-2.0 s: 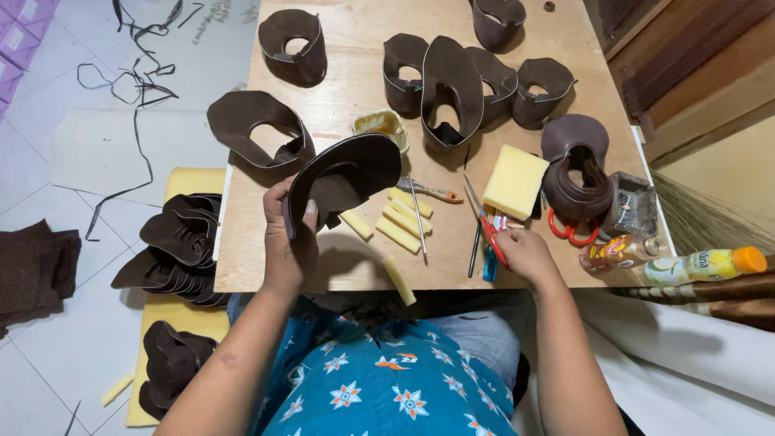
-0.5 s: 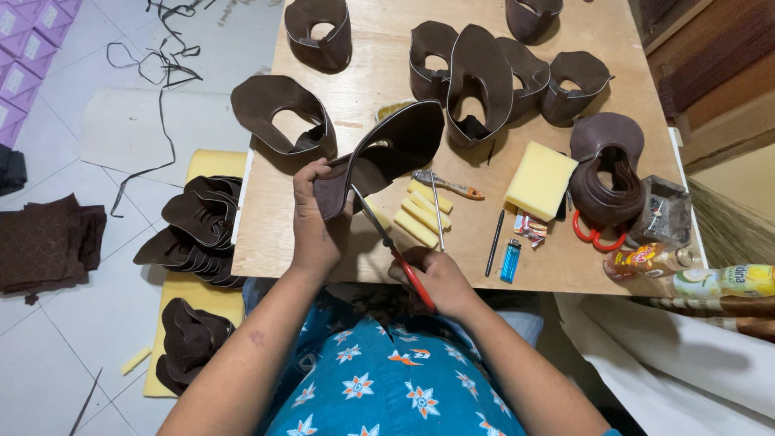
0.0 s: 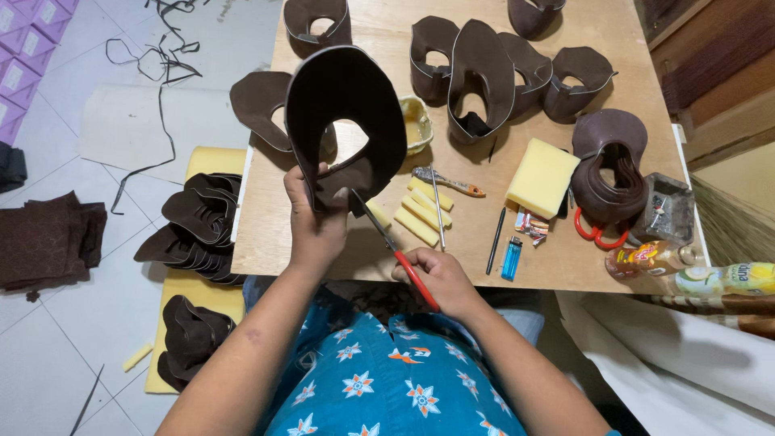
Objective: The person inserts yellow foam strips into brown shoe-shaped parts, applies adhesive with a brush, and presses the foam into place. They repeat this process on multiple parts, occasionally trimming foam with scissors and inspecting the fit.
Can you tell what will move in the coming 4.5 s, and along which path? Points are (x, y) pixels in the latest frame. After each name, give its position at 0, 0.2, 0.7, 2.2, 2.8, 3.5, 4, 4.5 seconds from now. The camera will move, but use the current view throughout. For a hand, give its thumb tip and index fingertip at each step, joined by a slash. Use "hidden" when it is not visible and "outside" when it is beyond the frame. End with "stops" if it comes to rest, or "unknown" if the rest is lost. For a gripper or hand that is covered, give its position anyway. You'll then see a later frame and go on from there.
brown shoe upper: (344, 121) (326, 117) (281, 202) (307, 228) (320, 238) (317, 237) (321, 241) (332, 244)
red-handled scissors: (395, 251) (397, 253) (501, 223) stops
yellow foam strip: (378, 217) (378, 217) (378, 217) (389, 182) (386, 181) (351, 208) (383, 200) (395, 197)
left hand: (344, 194)/(318, 168) (337, 195)/(312, 173) (332, 226)/(331, 225) (364, 214)/(366, 215) (370, 221)/(354, 203) (372, 223)/(372, 209) (395, 222)/(373, 217) (382, 234)/(371, 242)
right hand: (396, 272)/(397, 273) (399, 279)/(403, 277) (497, 237)/(520, 234) (392, 209)/(394, 194) (399, 193)/(394, 179) (379, 214)/(383, 209) (411, 197)/(399, 193) (415, 197)/(413, 193)

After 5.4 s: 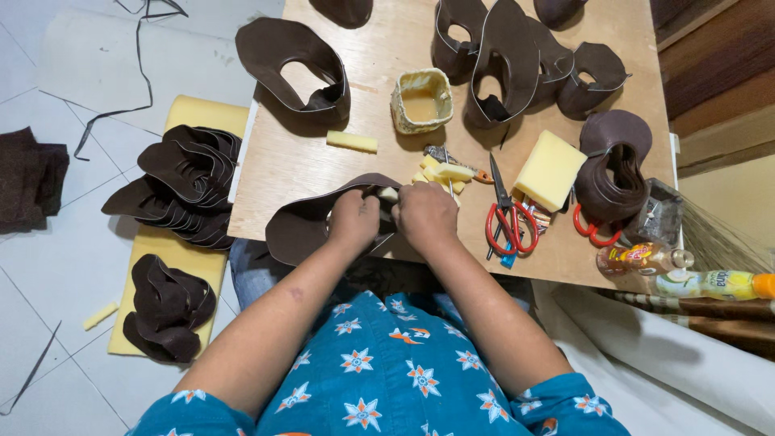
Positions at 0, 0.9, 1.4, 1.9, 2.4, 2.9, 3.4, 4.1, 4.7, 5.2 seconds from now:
yellow foam strip: (389, 194) (384, 190) (393, 219) (384, 186) (385, 188) hidden hidden hidden hidden hidden
left hand: (375, 195)/(369, 205) (380, 205)/(372, 192) (387, 211)/(376, 206) (380, 194)/(368, 184) (384, 206)/(380, 186) (381, 211)/(383, 211) (377, 204)/(373, 188) (385, 212)/(385, 197) (378, 211)/(376, 199) (382, 211)/(381, 188)
right hand: (397, 206)/(405, 203) (387, 199)/(383, 184) (389, 195)/(398, 176) (389, 198)/(403, 178) (389, 198)/(403, 187) (396, 206)/(405, 189) (387, 204)/(395, 190) (388, 207)/(400, 183) (380, 195)/(393, 179) (382, 197)/(389, 184)

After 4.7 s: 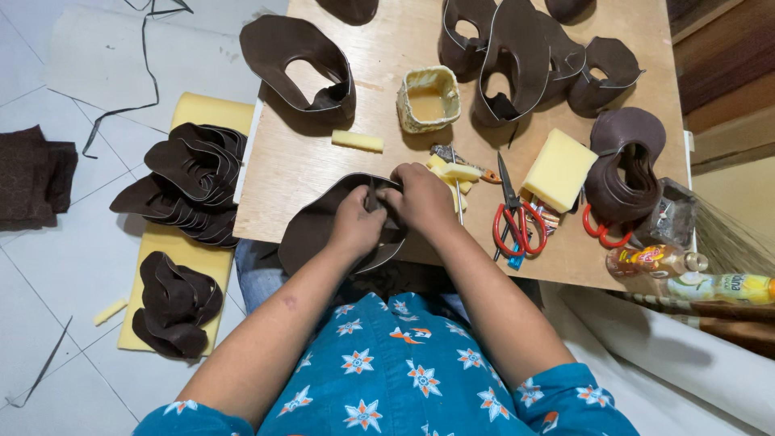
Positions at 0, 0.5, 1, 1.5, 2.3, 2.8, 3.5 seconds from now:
brown shoe upper: (334, 225) (336, 228) (370, 253) (369, 251) (376, 242) stops
left hand: (384, 210)/(381, 199) (387, 211)/(386, 188) (360, 200)/(365, 169) (361, 204)/(372, 193) (364, 199)/(373, 192) (372, 199)/(378, 196) (373, 192)/(379, 184)
right hand: (386, 194)/(398, 179) (387, 197)/(395, 183) (389, 190)/(378, 181) (378, 195)/(378, 179) (391, 189)/(393, 171) (402, 192)/(409, 170) (391, 205)/(397, 184)

